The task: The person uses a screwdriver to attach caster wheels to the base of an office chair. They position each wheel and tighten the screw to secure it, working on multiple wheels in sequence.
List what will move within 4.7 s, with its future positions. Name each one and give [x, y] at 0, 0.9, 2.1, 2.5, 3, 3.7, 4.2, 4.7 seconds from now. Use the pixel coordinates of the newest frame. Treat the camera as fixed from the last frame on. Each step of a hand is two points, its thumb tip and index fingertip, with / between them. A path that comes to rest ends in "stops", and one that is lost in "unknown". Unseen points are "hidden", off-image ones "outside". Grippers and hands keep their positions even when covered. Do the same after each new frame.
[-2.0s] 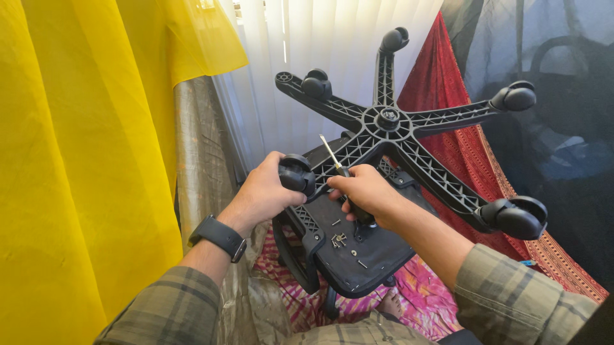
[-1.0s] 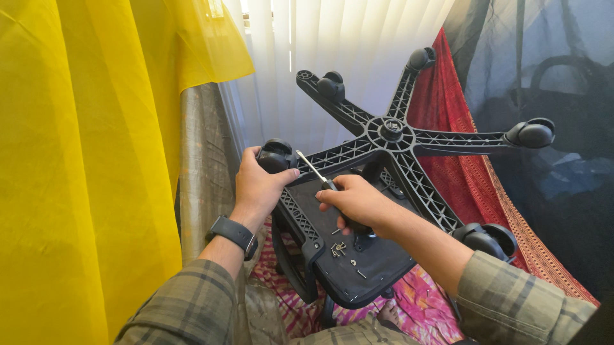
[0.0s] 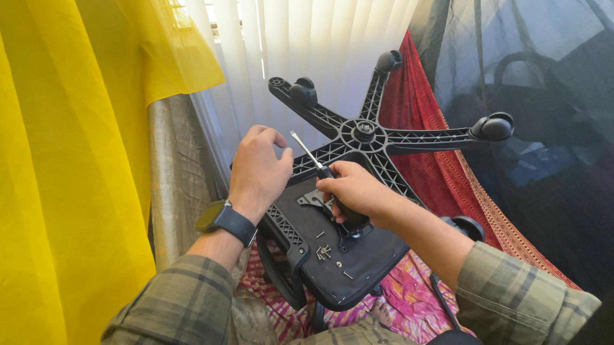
black-handled screwdriver: [326, 174] [352, 145] [367, 134] [374, 134] [377, 133] [367, 134] [372, 131] [372, 132]
black caster wheel: [302, 93] [302, 93] [302, 94] [301, 97] [332, 102] [346, 139] [349, 137] [349, 133]
black caster wheel: [248, 160] [238, 149] stops
left hand: [286, 150]/[281, 146] [316, 139]/[290, 118] [305, 110]/[292, 89] [305, 110]/[290, 93] [339, 111]/[318, 105] [349, 137]/[329, 129] [364, 153]/[350, 139] [362, 154]/[347, 133]
right hand: [319, 184]/[323, 187] [343, 151]/[348, 158] [357, 135]/[360, 147] [365, 135]/[366, 146] [366, 132]/[367, 140] [353, 137]/[353, 145] [353, 129]/[355, 144] [354, 132]/[354, 142]

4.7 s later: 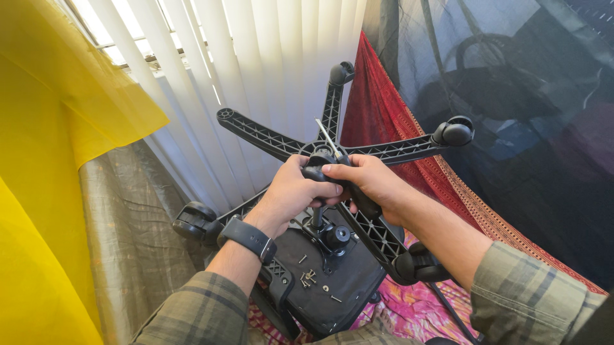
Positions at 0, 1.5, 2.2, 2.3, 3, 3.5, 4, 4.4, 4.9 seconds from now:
black-handled screwdriver: [345, 163] [346, 164] [340, 166] [340, 166] [354, 157] [361, 160] [369, 163] [369, 143] [355, 146]
black caster wheel: [320, 171] [324, 173] [322, 180] [321, 180] [330, 173] [334, 177] [352, 173] [360, 156] [351, 160]
left hand: [339, 189]/[319, 165] [332, 181]/[320, 164] [307, 173]/[312, 169] [305, 174]/[309, 170] [318, 172]/[322, 173] [333, 187]/[328, 172] [357, 190]/[340, 172] [352, 188]/[336, 171] [339, 193]/[330, 187]
right hand: [326, 167]/[328, 175] [333, 171]/[331, 173] [332, 182]/[330, 178] [332, 181]/[329, 177] [340, 170]/[339, 168] [349, 170]/[348, 168] [348, 168]/[357, 166] [355, 158]/[362, 141] [348, 169]/[354, 145]

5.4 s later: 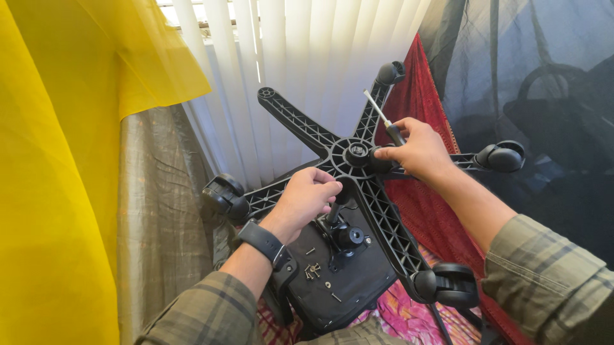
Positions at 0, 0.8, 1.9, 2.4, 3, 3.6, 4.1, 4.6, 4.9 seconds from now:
black-handled screwdriver: [393, 132] [303, 218] [288, 232] [290, 235] [282, 216] [276, 215] [283, 217] [288, 224] [288, 220]
black five-legged chair base: [356, 157] [355, 145] [360, 148] [364, 148] [364, 145] [365, 150] [364, 150] [352, 149] [365, 147]
black caster wheel: [382, 159] [390, 147] stops
black caster wheel: [224, 195] [233, 177] [234, 179] [243, 172] [247, 180] [244, 180] [248, 180] [231, 183] [249, 184]
left hand: [338, 184]/[334, 183] [251, 200]/[243, 186] [256, 202]/[246, 186] [257, 199]/[243, 185] [263, 209]/[251, 194] [258, 208]/[247, 192] [249, 212]/[242, 198] [236, 212]/[231, 194] [250, 215]/[245, 197]
right hand: [376, 155]/[391, 129] [302, 229]/[300, 215] [281, 239]/[285, 229] [284, 242]/[288, 227] [272, 221]/[280, 217] [267, 221]/[272, 210] [273, 225]/[278, 218] [281, 236]/[289, 229] [279, 229]/[285, 222]

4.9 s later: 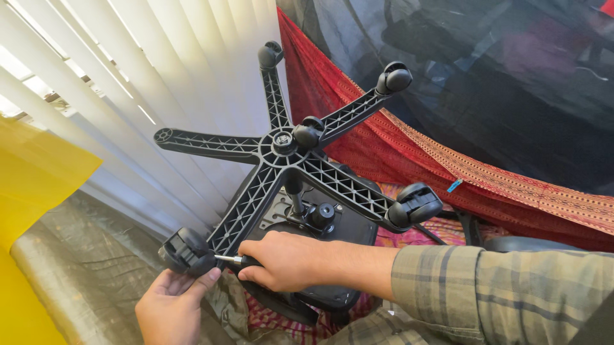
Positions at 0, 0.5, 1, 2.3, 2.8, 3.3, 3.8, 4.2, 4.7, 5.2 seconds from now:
black-handled screwdriver: [247, 262] [242, 267] [241, 267] [253, 271] [255, 280] [255, 282] [254, 281] [252, 279] [253, 269] [251, 274]
black five-legged chair base: [283, 147] [279, 149] [276, 150] [274, 149] [277, 152] [279, 154] [278, 154] [276, 151] stops
black caster wheel: [186, 252] [181, 256] [177, 257] [174, 259] [177, 266] [175, 270] [176, 268] [175, 265] [174, 267] [180, 258]
left hand: [212, 272]/[198, 257] [208, 276]/[192, 262] [206, 276]/[193, 263] [204, 278]/[181, 260] [205, 286]/[183, 265] [202, 290]/[179, 268] [206, 287]/[186, 262] [205, 282]/[184, 264] [205, 285]/[180, 270] [211, 277]/[184, 270]
right hand: [242, 278]/[246, 263] [239, 284]/[245, 267] [240, 282]/[237, 263] [249, 288]/[251, 270] [259, 301]/[264, 276] [265, 302]/[265, 276] [263, 299]/[264, 275] [269, 294]/[263, 275] [268, 282]/[260, 266] [263, 293]/[256, 273]

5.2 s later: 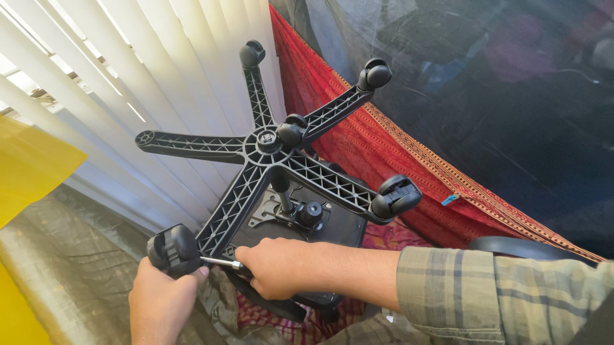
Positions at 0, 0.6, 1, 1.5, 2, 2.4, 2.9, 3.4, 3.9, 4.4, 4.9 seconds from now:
black-handled screwdriver: [244, 267] [251, 269] [264, 269] [260, 262] [251, 260] [246, 268] [250, 265] [262, 256] [260, 266] [248, 276] [251, 284]
black caster wheel: [174, 250] [186, 252] [196, 259] [191, 253] [189, 255] [191, 256] [189, 254] [182, 250] [181, 254] [179, 252] [179, 247]
left hand: [204, 269]/[178, 262] [214, 269]/[182, 269] [220, 272]/[190, 272] [211, 266]/[175, 266] [218, 264]/[182, 271] [215, 261]/[177, 269] [212, 256]/[172, 265] [203, 261]/[173, 261] [199, 276]/[183, 265] [203, 261]/[177, 265] [202, 251]/[169, 260]
right hand: [255, 286]/[249, 267] [261, 283]/[258, 268] [267, 282]/[267, 266] [276, 275]/[266, 260] [246, 282]/[260, 263] [240, 284]/[248, 269] [251, 277]/[258, 262] [252, 283]/[268, 263] [252, 290]/[269, 271] [241, 297]/[262, 274] [248, 299]/[264, 289]

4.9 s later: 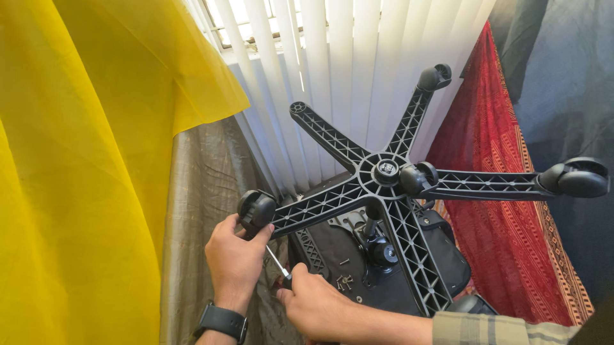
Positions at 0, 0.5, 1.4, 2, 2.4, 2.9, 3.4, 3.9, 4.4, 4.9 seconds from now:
black five-legged chair base: [385, 175] [383, 176] [367, 174] [376, 174] [372, 175] [370, 170] [375, 175] [372, 165] [373, 170] [373, 174]
black caster wheel: [256, 211] [252, 213] [242, 217] [246, 219] [242, 215] [248, 211] [246, 205] [237, 204] [236, 209] [236, 212]
left hand: [269, 225]/[245, 216] [269, 223]/[238, 223] [262, 226]/[237, 233] [266, 234]/[249, 232] [261, 234]/[246, 233] [262, 236]/[252, 223] [258, 230]/[244, 223] [257, 227]/[237, 221] stops
right hand: [278, 291]/[296, 290] [275, 293]/[296, 288] [294, 296]/[310, 282] [293, 305]/[307, 292] [285, 303]/[302, 295] [278, 303]/[299, 292] [270, 295]/[291, 289] [276, 290]/[295, 283] [276, 298]/[293, 288] [281, 292]/[298, 283]

